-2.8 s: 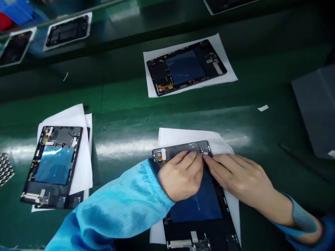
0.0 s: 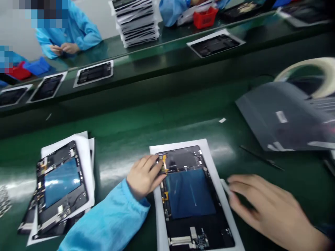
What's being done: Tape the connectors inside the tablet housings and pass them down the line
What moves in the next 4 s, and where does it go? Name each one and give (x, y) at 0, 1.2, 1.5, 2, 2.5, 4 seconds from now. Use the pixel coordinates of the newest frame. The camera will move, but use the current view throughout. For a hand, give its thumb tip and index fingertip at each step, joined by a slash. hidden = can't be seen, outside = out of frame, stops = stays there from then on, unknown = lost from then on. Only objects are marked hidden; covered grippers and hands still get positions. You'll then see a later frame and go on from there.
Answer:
small white tape strip: (225, 186) (163, 159) stops
small white tape strip: hidden hidden hidden outside (196, 197) (174, 177)
left hand: (163, 174)/(161, 165) (169, 175)/(166, 165) (168, 175)/(167, 162) (160, 170)/(164, 159) (165, 180)/(164, 169) (168, 181)/(173, 173)
right hand: (221, 188)/(218, 184) (169, 160)/(168, 158) (173, 165)/(167, 160) (324, 164)/outside (203, 200)/(192, 187) (182, 179)/(173, 176)

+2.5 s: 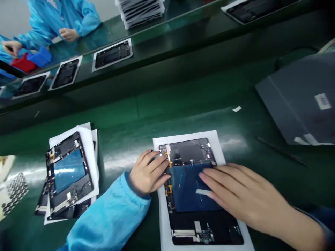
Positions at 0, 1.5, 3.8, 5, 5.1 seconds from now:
small white tape strip: (203, 192) (179, 170) hidden hidden hidden
small white tape strip: hidden hidden (232, 171) (209, 168) (209, 169)
left hand: (170, 173)/(169, 162) (173, 174)/(179, 165) (204, 159)/(196, 155) (205, 156)/(202, 159) (205, 155)/(203, 159)
right hand: (210, 195)/(199, 181) (188, 173)/(179, 169) (239, 176)/(232, 163) (213, 164)/(207, 152) (214, 165)/(208, 153)

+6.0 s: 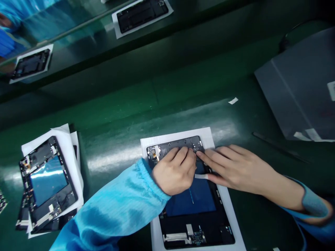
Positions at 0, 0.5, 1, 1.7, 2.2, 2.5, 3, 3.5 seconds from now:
small white tape strip: (202, 176) (204, 159) (203, 164) (205, 162) (208, 164) (205, 169) (210, 155) (198, 151)
right hand: (207, 171)/(200, 154) (210, 157)/(202, 151) (208, 162)/(202, 156) (208, 161)/(203, 156) (212, 162)/(202, 153) (209, 170)/(200, 153) (215, 160)/(207, 151) (208, 162)/(199, 154)

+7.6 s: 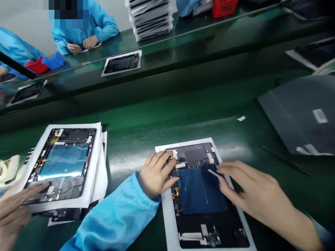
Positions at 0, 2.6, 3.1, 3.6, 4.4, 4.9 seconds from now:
small white tape strip: (215, 174) hidden hidden (264, 133) (158, 144) (158, 146)

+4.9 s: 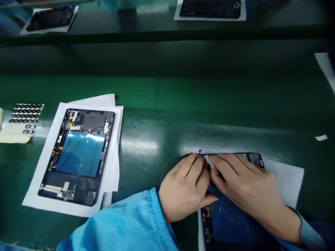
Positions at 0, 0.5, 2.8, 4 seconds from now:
small white tape strip: hidden hidden (241, 222) (212, 179)
left hand: (225, 201)/(209, 167) (225, 201)/(208, 166) (215, 193)/(208, 175) (212, 196)/(216, 176)
right hand: (217, 165)/(212, 160) (220, 167)/(212, 160) (267, 229)/(255, 215) (235, 187)/(219, 184)

